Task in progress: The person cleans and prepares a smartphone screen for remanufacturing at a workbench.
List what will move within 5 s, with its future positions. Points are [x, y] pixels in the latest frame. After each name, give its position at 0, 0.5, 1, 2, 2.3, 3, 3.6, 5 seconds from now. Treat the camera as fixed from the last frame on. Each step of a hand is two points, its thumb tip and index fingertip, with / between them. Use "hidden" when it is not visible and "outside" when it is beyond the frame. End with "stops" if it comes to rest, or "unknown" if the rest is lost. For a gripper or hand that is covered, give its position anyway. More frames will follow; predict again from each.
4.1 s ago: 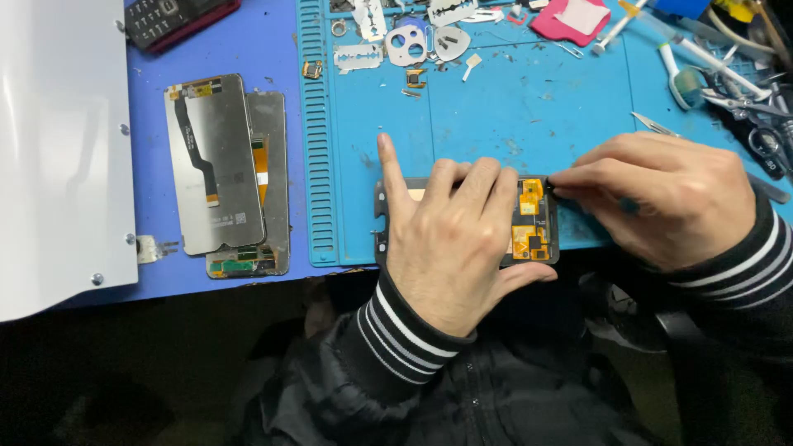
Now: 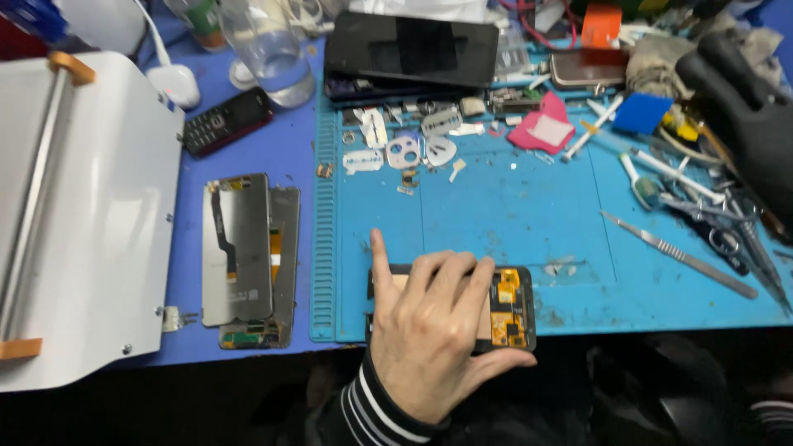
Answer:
smartphone screen with copper-colored backing: [451, 307] [463, 296] [452, 293] [456, 287] [457, 287] [461, 287] [484, 251] [502, 256]
thin clear adhesive strip: hidden hidden hidden hidden [550, 319] [564, 366] hidden hidden
left hand: [528, 363]/[481, 257] [529, 352]/[481, 247] [513, 331]/[477, 241] [530, 328]/[508, 256] [532, 329]/[510, 256] [537, 333]/[516, 253] [498, 308]/[475, 217] [512, 288]/[471, 210]

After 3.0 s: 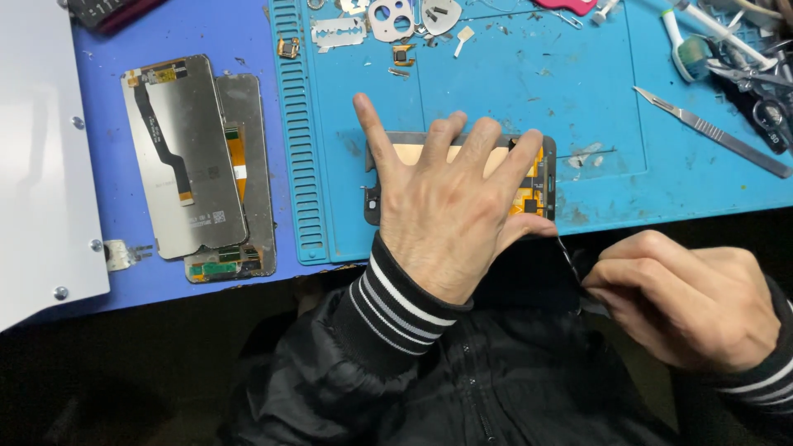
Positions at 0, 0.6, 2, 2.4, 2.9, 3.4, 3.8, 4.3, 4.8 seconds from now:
smartphone screen with copper-colored backing: [461, 181] [494, 130] [516, 137] [532, 134] [528, 196] [528, 192] [527, 190] [530, 196] [544, 199]
thin clear adhesive strip: hidden hidden hidden hidden hidden hidden [595, 220] [617, 294] [651, 314]
left hand: [548, 227]/[531, 132] [506, 202]/[489, 80] [523, 178]/[481, 74] [509, 230]/[495, 101] [546, 288]/[553, 278] [576, 295]/[534, 128] [574, 294]/[535, 125] [581, 295]/[539, 126] [596, 305]/[537, 120]
right hand: [609, 284]/[603, 267] [594, 169]/[667, 104] [586, 192]/[616, 136] [597, 118]/[617, 88] [579, 163]/[582, 139] [589, 176]/[590, 155] [633, 241]/[636, 219] [675, 340]/[686, 320] [726, 342]/[742, 323]

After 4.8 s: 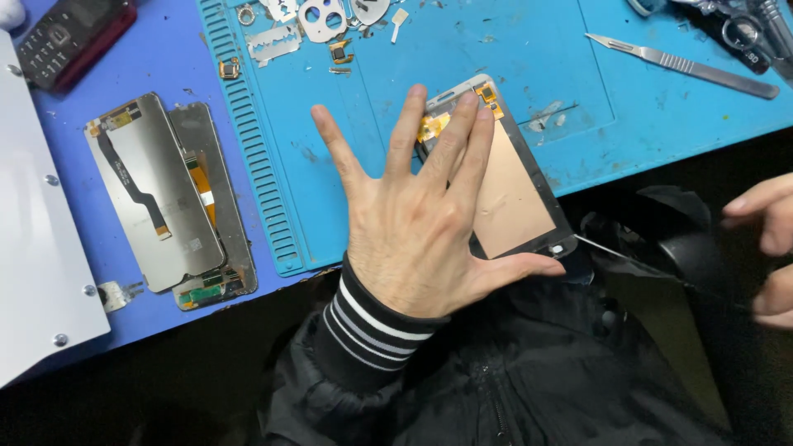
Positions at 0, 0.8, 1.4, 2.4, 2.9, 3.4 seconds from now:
smartphone screen with copper-colored backing: [492, 177] [498, 196] [430, 172] [419, 174] stops
left hand: [562, 277]/[470, 98] [517, 281]/[550, 182] [520, 255]/[460, 128] [518, 260]/[489, 143] [515, 260]/[488, 144] [516, 270]/[487, 148]
right hand: [740, 289]/[752, 267] [757, 73]/[775, 65] [549, 177]/[511, 136] [534, 170]/[527, 143] [543, 181]/[539, 154] [561, 176]/[550, 113]

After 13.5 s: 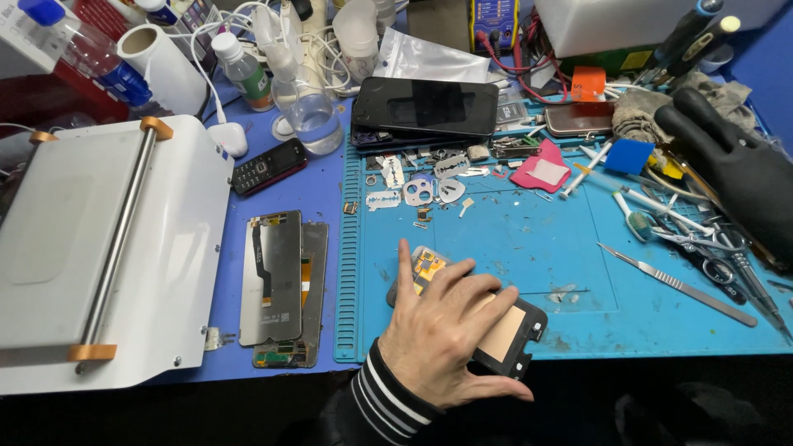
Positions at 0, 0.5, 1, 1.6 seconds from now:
left hand: [530, 403]/[506, 290] [531, 384]/[509, 284] [540, 372]/[491, 276] [525, 363]/[484, 279]

